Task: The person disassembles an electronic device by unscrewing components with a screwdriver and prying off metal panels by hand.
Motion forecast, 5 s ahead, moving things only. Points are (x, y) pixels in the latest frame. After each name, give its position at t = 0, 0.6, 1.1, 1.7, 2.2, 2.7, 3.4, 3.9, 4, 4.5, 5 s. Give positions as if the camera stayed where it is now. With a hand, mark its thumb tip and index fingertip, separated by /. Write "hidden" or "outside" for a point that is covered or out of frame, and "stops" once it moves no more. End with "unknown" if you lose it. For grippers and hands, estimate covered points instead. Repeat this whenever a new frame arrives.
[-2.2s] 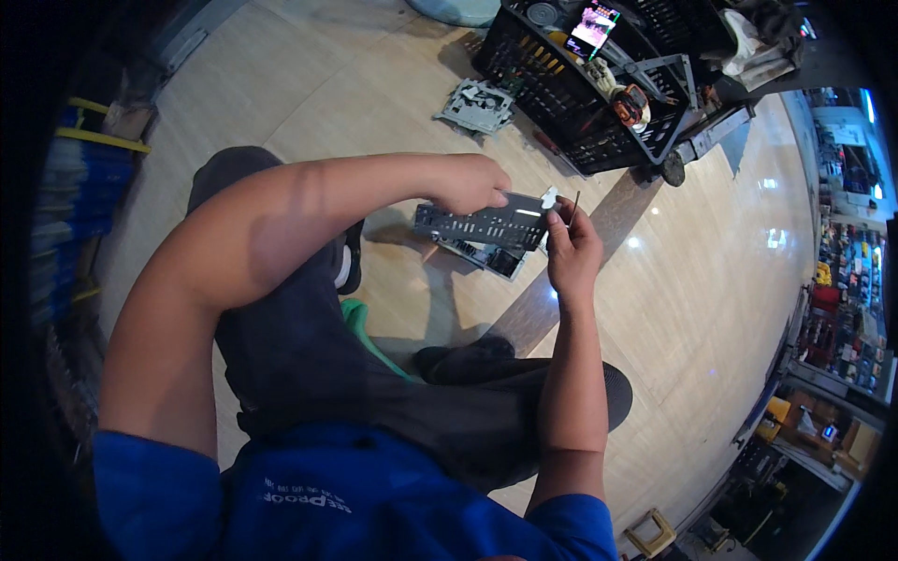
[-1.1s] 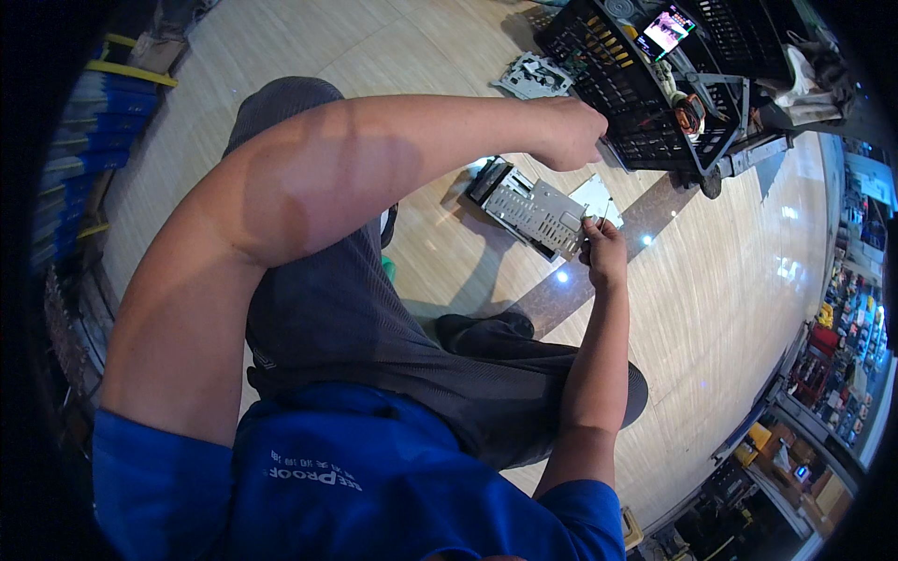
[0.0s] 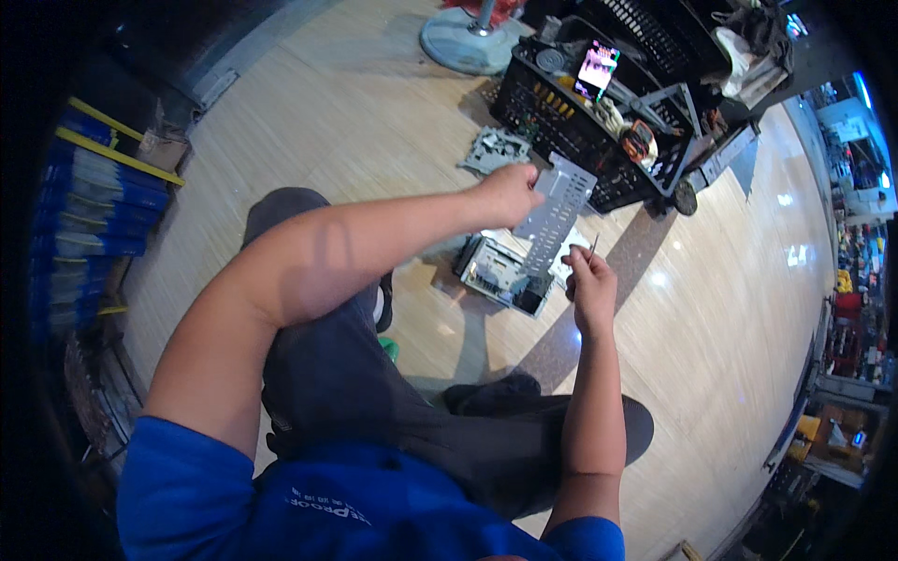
perforated metal panel: (553, 210) (555, 221) (592, 219) (577, 215) (587, 215) (584, 214) (597, 223) (565, 232) (561, 237) (505, 275) (505, 274)
screwdriver: (584, 265) (586, 261) (588, 258) (569, 250) (579, 248) (575, 248) (598, 256) hidden hidden hidden hidden
left hand: (537, 199)/(539, 198) (541, 218)/(542, 208) (552, 238)/(565, 199) (539, 260)/(579, 221) (531, 274)/(574, 226) (533, 274)/(576, 232) (534, 250)/(541, 216) (569, 212)/(527, 219) (562, 211)/(521, 213) (535, 215)/(547, 182) (536, 229)/(537, 206)
right hand: (573, 252)/(565, 252) (527, 264)/(560, 243) (564, 254)/(590, 245) (557, 255)/(592, 240) (565, 253)/(601, 241) (564, 254)/(603, 238) (582, 262)/(614, 254) (559, 270)/(589, 256) (557, 275)/(585, 259) (537, 300)/(542, 273) (539, 287)/(541, 267)

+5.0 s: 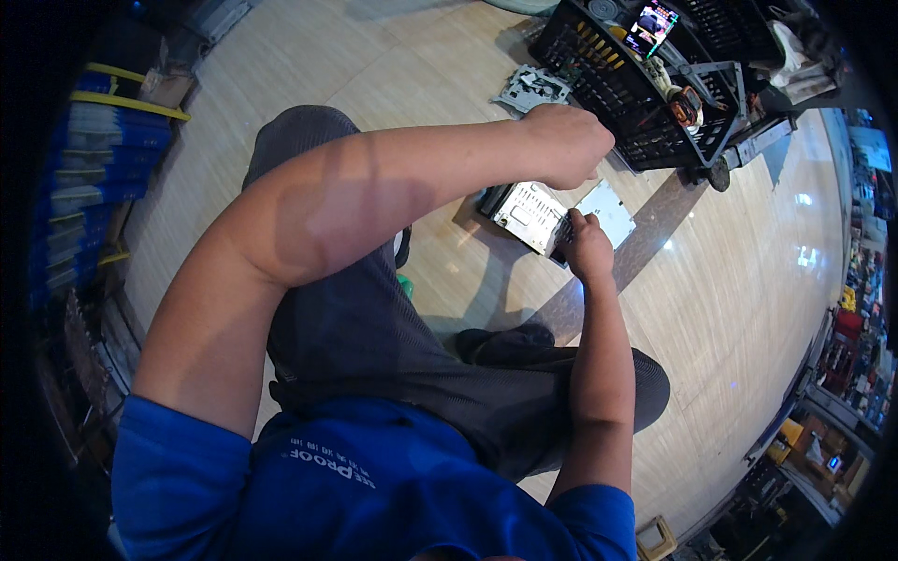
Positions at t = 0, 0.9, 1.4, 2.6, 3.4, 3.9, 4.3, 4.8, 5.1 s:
left hand: (584, 177)/(586, 152) (585, 186)/(592, 160) (584, 187)/(590, 161) (677, 230)/(702, 191) unknown
right hand: (569, 237)/(572, 216) (567, 235)/(571, 210) (567, 231)/(570, 205) (585, 221)/(596, 196) (584, 216)/(601, 198) (586, 219)/(601, 202) (592, 204)/(602, 189) (654, 102)/(655, 95) (674, 90)/(672, 83)

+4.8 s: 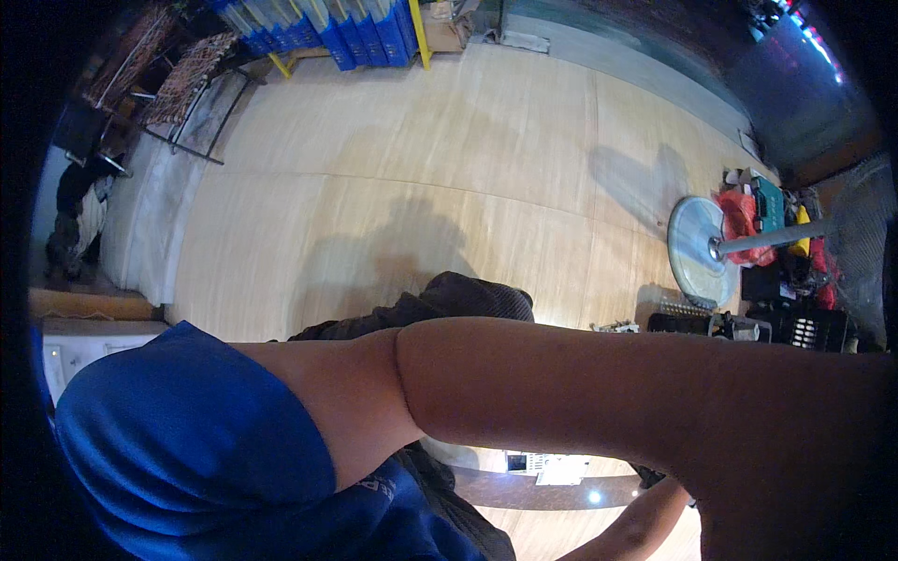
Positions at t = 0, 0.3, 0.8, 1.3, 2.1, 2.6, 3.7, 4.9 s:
screwdriver: hidden hidden hidden hidden hidden (556, 502) (556, 475) (540, 454)
left hand: (561, 509)/(600, 488) (565, 491)/(600, 468) (554, 491)/(588, 471) (553, 491)/(588, 475) (523, 525)/(561, 527) outside (612, 454)/(643, 447) (624, 438)/(623, 418)
right hand: (680, 428)/(688, 422) (703, 428)/(708, 422) (712, 425)/(717, 415) (704, 418)/(708, 409) (580, 488)/(585, 483) (551, 495)/(555, 495) (552, 474)/(551, 475) (537, 459)/(537, 460)

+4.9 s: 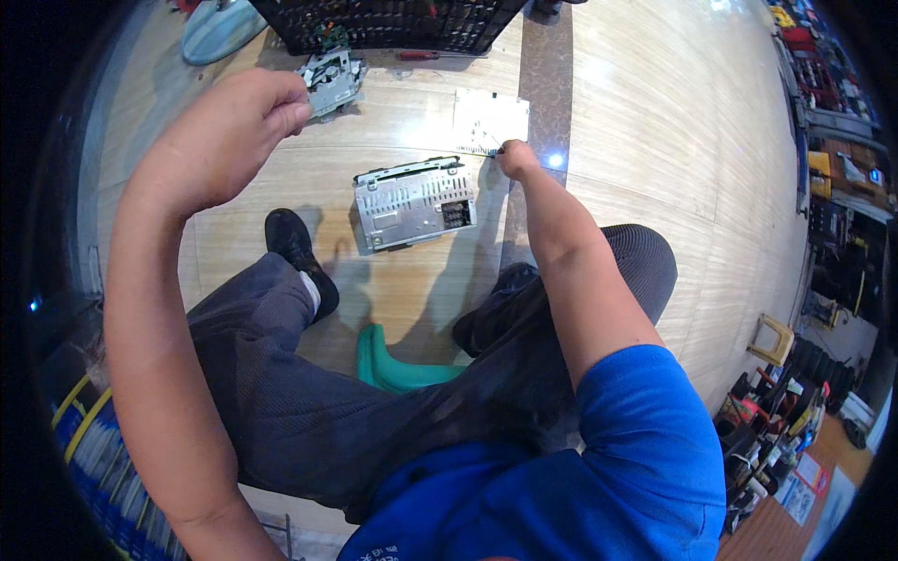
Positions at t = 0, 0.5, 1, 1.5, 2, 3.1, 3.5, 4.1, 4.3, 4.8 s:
screwdriver: (491, 154) (487, 152) (482, 150) (485, 125) (578, 182) hidden hidden (482, 186) stops
left hand: (311, 106)/(284, 120) (329, 107)/(294, 117) (329, 112)/(293, 122) (365, 111)/(332, 109) (529, 177)/(507, 166) (485, 126)/(483, 153) (480, 149)/(473, 164) (417, 239)/(411, 217) (380, 204)/(382, 172) (407, 188)/(408, 159)
right hand: (497, 157)/(501, 156) (495, 153)/(499, 151) (497, 153)/(496, 152) (486, 126)/(489, 126) (532, 167)/(524, 172) (501, 145)/(502, 141) (497, 162)/(498, 161) (483, 197)/(492, 192) (488, 198)/(499, 195) (484, 193)/(492, 191)

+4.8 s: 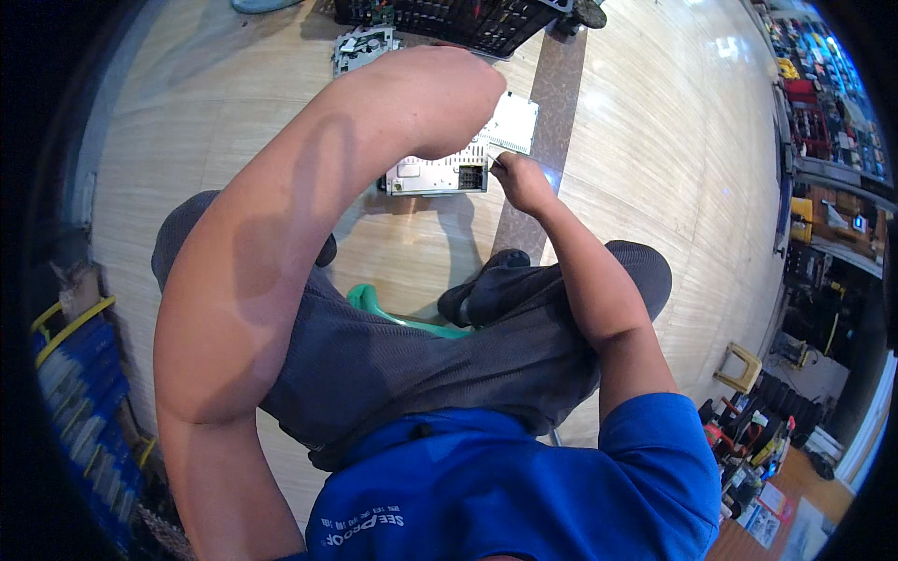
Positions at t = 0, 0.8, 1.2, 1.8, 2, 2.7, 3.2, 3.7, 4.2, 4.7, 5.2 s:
left hand: (459, 121)/(460, 103) (454, 129)/(449, 110) (446, 132)/(447, 110) (465, 141)/(467, 128) (459, 138)/(464, 130) (458, 152)/(469, 135) (475, 164)/(486, 134) (478, 167)/(489, 139) (466, 154)/(462, 140) stops

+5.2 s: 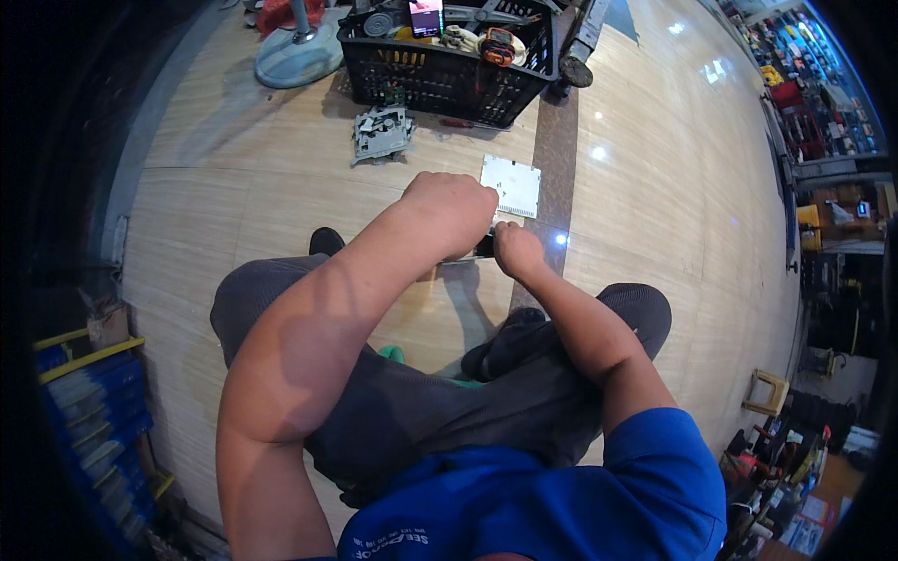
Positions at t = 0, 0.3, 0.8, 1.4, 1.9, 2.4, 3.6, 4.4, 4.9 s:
left hand: (472, 227)/(469, 214) (475, 233)/(468, 217) (474, 237)/(467, 221) (470, 239)/(465, 223) (459, 231)/(468, 226) (470, 241)/(465, 225) (454, 233)/(461, 228) (466, 238)/(462, 222) (451, 231)/(460, 227)
right hand: (502, 237)/(504, 237) (502, 237)/(504, 236) (495, 233)/(504, 239) (491, 233)/(500, 257) (494, 235)/(502, 234) (502, 236)/(502, 235) (543, 241)/(527, 228) (521, 236)/(520, 237) (519, 234)/(519, 237)

